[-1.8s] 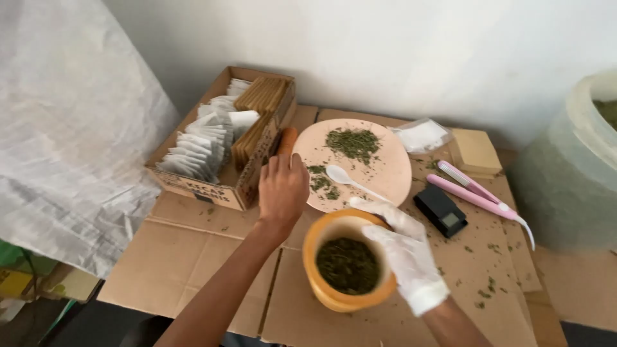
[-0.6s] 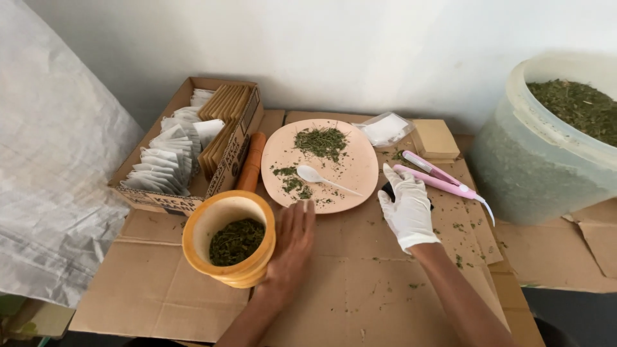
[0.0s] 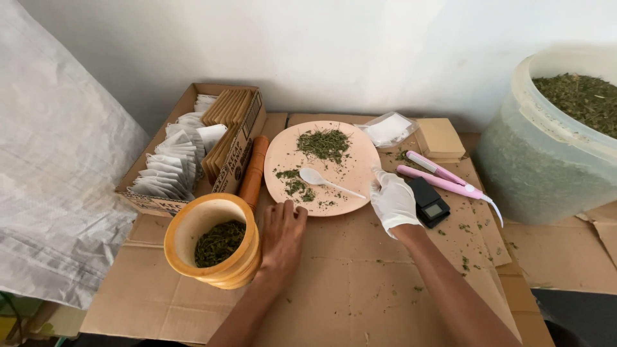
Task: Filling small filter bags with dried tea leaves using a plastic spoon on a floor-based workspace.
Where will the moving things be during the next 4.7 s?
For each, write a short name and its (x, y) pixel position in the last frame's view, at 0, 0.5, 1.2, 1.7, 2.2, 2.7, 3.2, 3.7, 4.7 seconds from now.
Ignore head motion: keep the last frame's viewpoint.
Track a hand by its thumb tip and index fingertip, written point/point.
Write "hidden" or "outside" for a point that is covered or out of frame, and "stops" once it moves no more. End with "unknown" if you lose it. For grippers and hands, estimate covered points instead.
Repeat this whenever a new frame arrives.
yellow wooden mortar: (214, 241) (214, 241) (195, 240) (249, 184) (276, 159) (279, 166) (289, 171) (294, 171) (300, 178)
pale pink plate: (322, 168) (336, 216) (340, 221) stops
white plastic spoon: (329, 183) (329, 183) (329, 183) (329, 183) (347, 238) (386, 206) (330, 197) (338, 178) (347, 215)
left hand: (292, 230)/(298, 213) (303, 286)/(311, 276) (211, 199)/(217, 187) (280, 212)/(236, 153) (315, 207)/(271, 136) (324, 220)/(290, 150) (327, 227)/(304, 155) (326, 230)/(312, 157) (325, 233)/(321, 168)
right hand: (371, 184)/(373, 171) (397, 241)/(403, 211) (251, 222)/(253, 218) (308, 187)/(299, 182) (335, 236)/(365, 248) (394, 218)/(393, 211) (338, 203)/(330, 192) (362, 187)/(340, 163) (371, 233)/(355, 213)

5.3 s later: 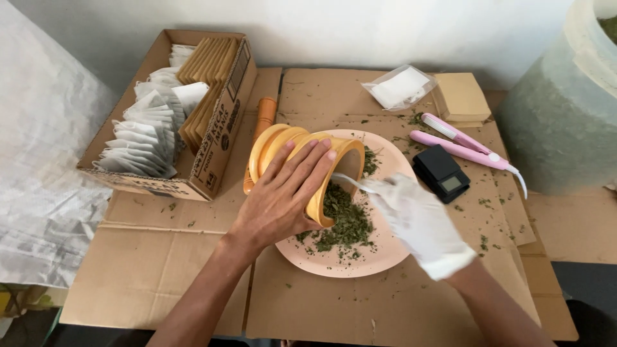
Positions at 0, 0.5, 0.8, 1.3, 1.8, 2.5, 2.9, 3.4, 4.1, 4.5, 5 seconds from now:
yellow wooden mortar: (310, 173) (311, 173) (312, 174) (310, 173) (315, 172) (324, 178) (321, 176) (318, 173) (320, 175) (320, 172) (314, 168)
white plastic spoon: (356, 184) (363, 183) (350, 184) (353, 205) (353, 206) (340, 200) (348, 199) (361, 204) (368, 195) (370, 201) (372, 221)
left hand: (325, 224)/(332, 151) (325, 223)/(333, 152) (321, 227)/(337, 157) (329, 222)/(338, 155) (329, 223)/(339, 160) (345, 227)/(337, 168) (342, 228)/(341, 168) (326, 225)/(349, 169) (319, 227)/(343, 168) (317, 221)/(341, 166) (310, 212)/(337, 164)
right hand: (376, 199)/(367, 185) (394, 201)/(371, 179) (372, 187)/(368, 173) (377, 221)/(366, 209) (408, 213)/(372, 196) (361, 208)/(337, 197) (387, 209)/(364, 182) (401, 217)/(378, 194) (392, 220)/(373, 202) (397, 224)/(384, 213) (396, 239)/(390, 238)

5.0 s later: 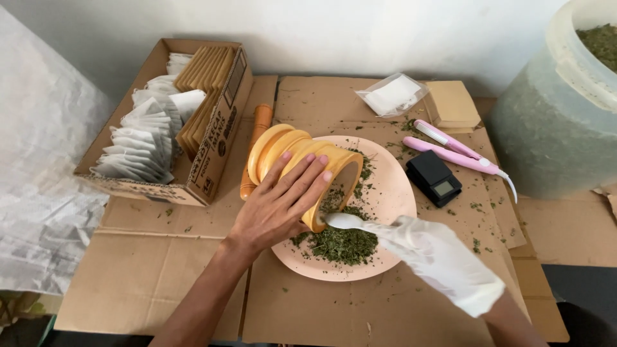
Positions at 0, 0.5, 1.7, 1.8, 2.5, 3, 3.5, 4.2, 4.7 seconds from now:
yellow wooden mortar: (307, 173) (310, 180) (307, 177) (307, 177) (296, 176) (265, 164) (199, 207) (174, 228) (174, 228)
white plastic spoon: (363, 226) (359, 211) (372, 217) (365, 201) (366, 214) (376, 211) (367, 213) (373, 207) (379, 207)
left hand: (303, 218)/(329, 170) (312, 229)/(324, 169) (307, 222)/(330, 174) (306, 218)/(331, 174) (313, 221)/(318, 162) (307, 191)/(228, 130) (248, 232)/(130, 205) (250, 248)/(263, 265) (259, 230)/(266, 229)
right hand: (387, 243)/(381, 241) (388, 227)/(364, 207) (399, 236)/(378, 218) (391, 225)/(375, 207) (384, 244)/(375, 226) (393, 232)/(388, 215) (386, 231)/(385, 224) (390, 226)/(385, 213) (392, 224)/(386, 204)

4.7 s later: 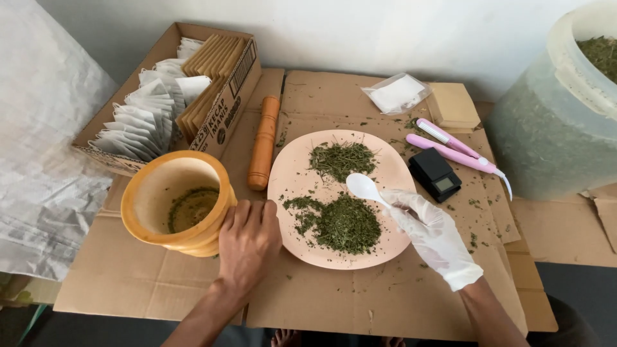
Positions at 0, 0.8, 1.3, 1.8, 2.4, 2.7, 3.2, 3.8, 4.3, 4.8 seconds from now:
white plastic spoon: (381, 200) (410, 173) (381, 177) (389, 178) (394, 183) (393, 184) (368, 213) (356, 206) (354, 217) (366, 212)
left hand: (264, 216)/(271, 215) (327, 271)/(325, 266) (289, 214)/(297, 188) (289, 205)/(288, 185) (293, 211)/(294, 188) (290, 209)/(291, 189) (281, 212)/(288, 188) (283, 206)/(289, 186) stops
right hand: (393, 216)/(388, 197) (414, 179)/(403, 171) (396, 171)/(381, 173) (407, 173)/(395, 172) (415, 175)/(403, 179) (413, 178)/(398, 184) (393, 220)/(379, 207) (376, 219)/(364, 206) (375, 223)/(363, 210) (388, 216)/(375, 211)

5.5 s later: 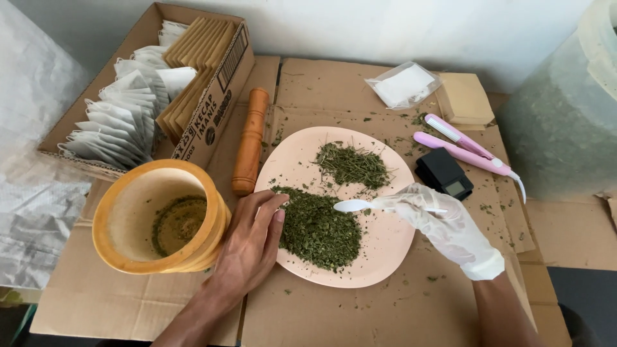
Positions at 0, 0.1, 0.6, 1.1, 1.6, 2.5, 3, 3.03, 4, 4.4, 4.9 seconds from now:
white plastic spoon: (378, 204) (375, 213) (368, 204) (371, 198) (375, 189) (362, 187) (361, 175) (363, 173) (398, 180) (403, 188) (407, 199)
right hand: (398, 213)/(381, 204) (398, 215)/(382, 205) (389, 219)/(377, 202) (385, 218)/(387, 213) (386, 209)/(378, 192) (376, 203)/(364, 183) (368, 195)/(357, 176) (370, 194)/(360, 174) (413, 196)/(401, 179) (422, 200)/(409, 184) (431, 209)/(414, 194)

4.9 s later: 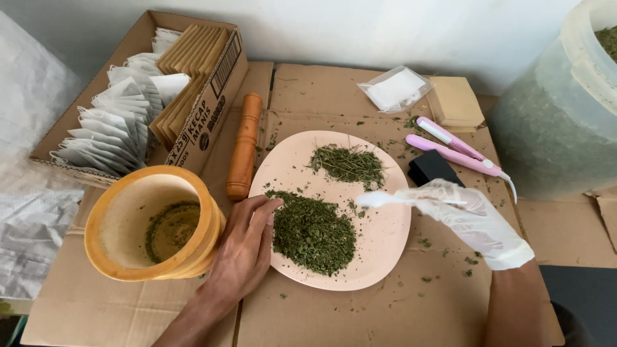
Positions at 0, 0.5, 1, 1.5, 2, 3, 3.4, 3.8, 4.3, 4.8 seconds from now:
white plastic spoon: (399, 200) (361, 200) (371, 229) stops
clear plastic packet of filter bags: (394, 90) (394, 90) (394, 90) (394, 90) (394, 77) (397, 96) stops
left hand: (272, 223)/(280, 199) (273, 221)/(280, 197) (270, 218)/(283, 196) (333, 181)/(352, 156) (377, 106)/(387, 84) (353, 184)/(352, 166) (346, 190)/(358, 172) (344, 204)/(351, 185) (352, 208)/(358, 198) (344, 195)/(347, 193)
right hand: (423, 208)/(406, 195) (378, 209)/(365, 193) (419, 250)/(417, 224) (441, 181)/(433, 162) (420, 95)/(406, 92) (369, 184)/(360, 168) (370, 213)/(364, 195) (359, 211)/(359, 202) (357, 208)/(356, 198) (353, 204)/(357, 180)

